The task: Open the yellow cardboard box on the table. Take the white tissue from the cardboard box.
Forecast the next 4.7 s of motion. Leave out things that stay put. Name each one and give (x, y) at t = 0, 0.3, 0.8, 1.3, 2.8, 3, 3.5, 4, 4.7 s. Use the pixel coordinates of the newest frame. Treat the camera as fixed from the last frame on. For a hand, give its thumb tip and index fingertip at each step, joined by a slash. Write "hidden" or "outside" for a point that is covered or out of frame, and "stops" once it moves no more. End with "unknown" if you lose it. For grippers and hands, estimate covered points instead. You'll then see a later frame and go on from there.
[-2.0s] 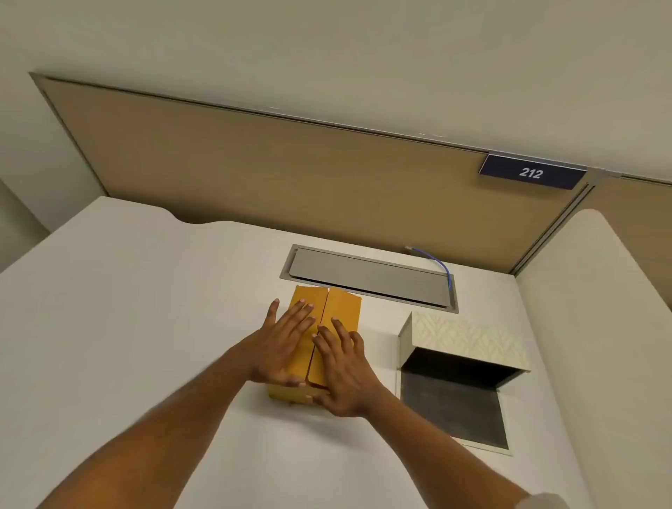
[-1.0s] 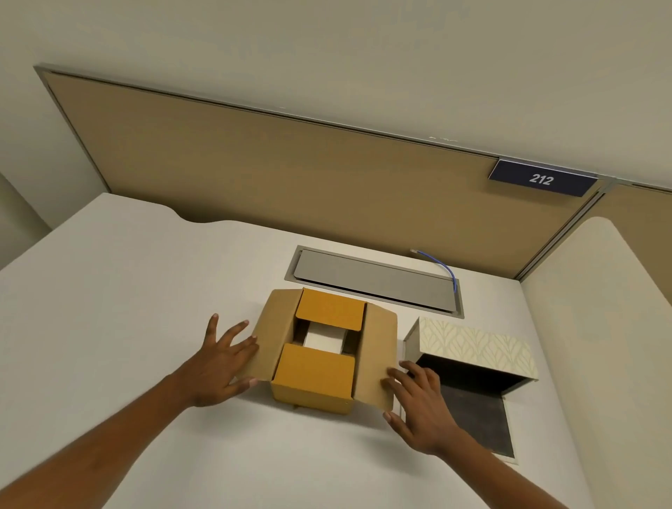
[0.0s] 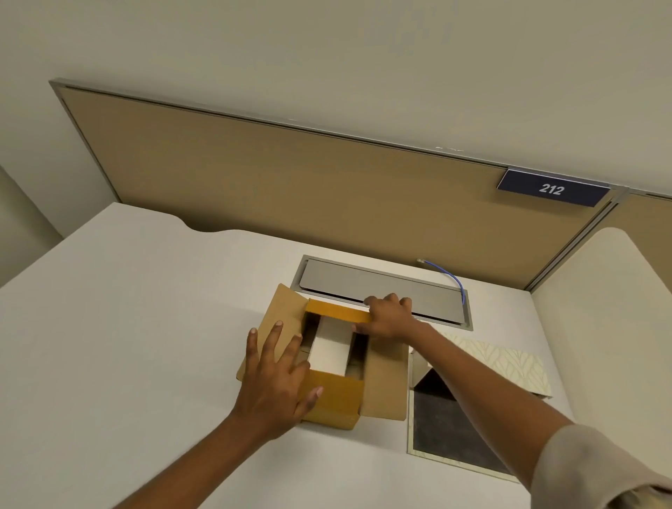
stack of white tissues: (331, 349) (331, 349) (331, 349) (327, 362) (328, 360) (327, 357) (331, 343) (372, 324) (521, 363)
left hand: (318, 379)/(300, 370) (318, 421)/(287, 433) (326, 432)/(299, 423) (328, 386)/(318, 344) (333, 386)/(318, 348) (344, 385)/(319, 333) (353, 372)/(314, 325) (342, 356)/(344, 307) (431, 339)/(449, 324)
right hand: (351, 325)/(366, 304) (365, 280)/(379, 292) (360, 289)/(366, 265) (340, 352)/(318, 330) (335, 346)/(320, 334) (339, 354)/(323, 332) (342, 345)/(336, 315) (387, 338)/(391, 306) (510, 377)/(496, 358)

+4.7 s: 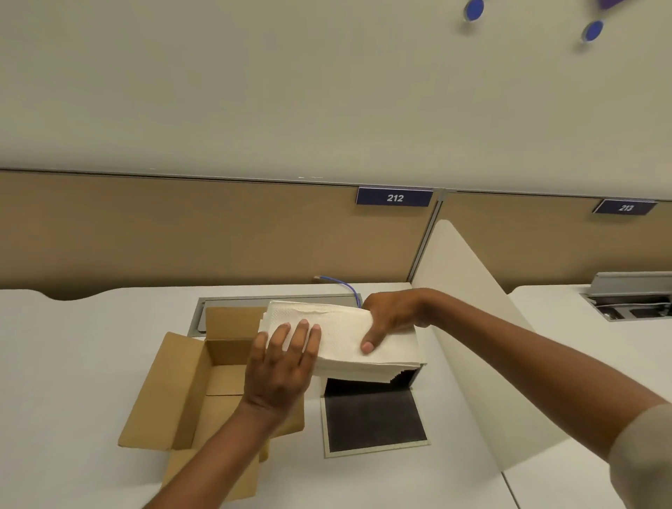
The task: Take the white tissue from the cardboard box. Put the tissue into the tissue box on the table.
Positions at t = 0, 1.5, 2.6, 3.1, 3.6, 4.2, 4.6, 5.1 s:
stack of white tissues: (340, 340) (380, 400) (381, 404) (385, 400) (381, 402) (382, 404) (383, 403) (388, 398)
left hand: (305, 343)/(312, 326) (353, 433)/(358, 401) (347, 442)/(358, 381) (372, 439)/(354, 384) (341, 405)/(321, 406) (346, 404)/(330, 413) (345, 407)/(329, 407) (375, 427)/(349, 388)
right hand: (363, 355)/(359, 344) (381, 435)/(387, 387) (414, 444)/(398, 401) (390, 436)/(399, 388) (403, 395)/(424, 379) (401, 403)/(419, 389) (399, 400)/(417, 390) (393, 406)/(415, 377)

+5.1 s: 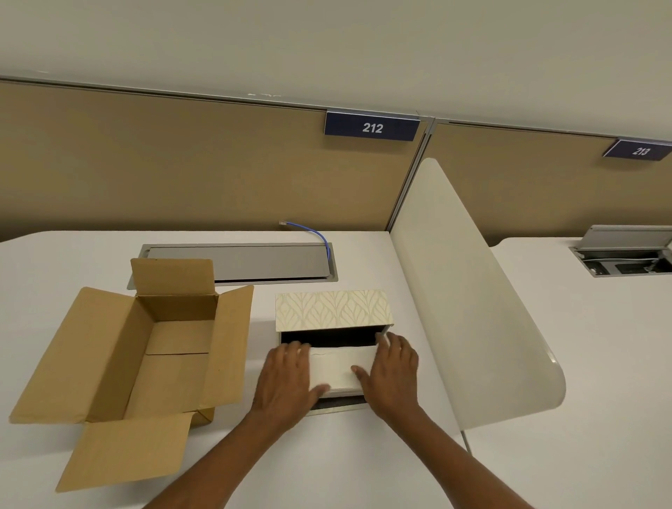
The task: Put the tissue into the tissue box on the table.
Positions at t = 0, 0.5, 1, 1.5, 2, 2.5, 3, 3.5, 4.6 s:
cream patterned tissue box: (334, 324) (334, 324) (334, 324) (334, 322) (336, 325) (338, 341) (338, 345) (340, 352) (337, 370)
left hand: (329, 391)/(304, 350) (313, 398)/(319, 338) (325, 402)/(319, 335) (313, 375)/(304, 315) (311, 372)/(304, 327) (312, 400)/(299, 359) (302, 401)/(301, 363) (300, 400)/(306, 343) (304, 445)/(305, 393)
right hand: (351, 368)/(379, 338) (349, 405)/(343, 357) (338, 408)/(346, 357) (366, 381)/(367, 323) (368, 385)/(373, 336) (368, 389)/(379, 352) (377, 375)/(378, 353) (379, 375)/(386, 346) (365, 431)/(381, 387)

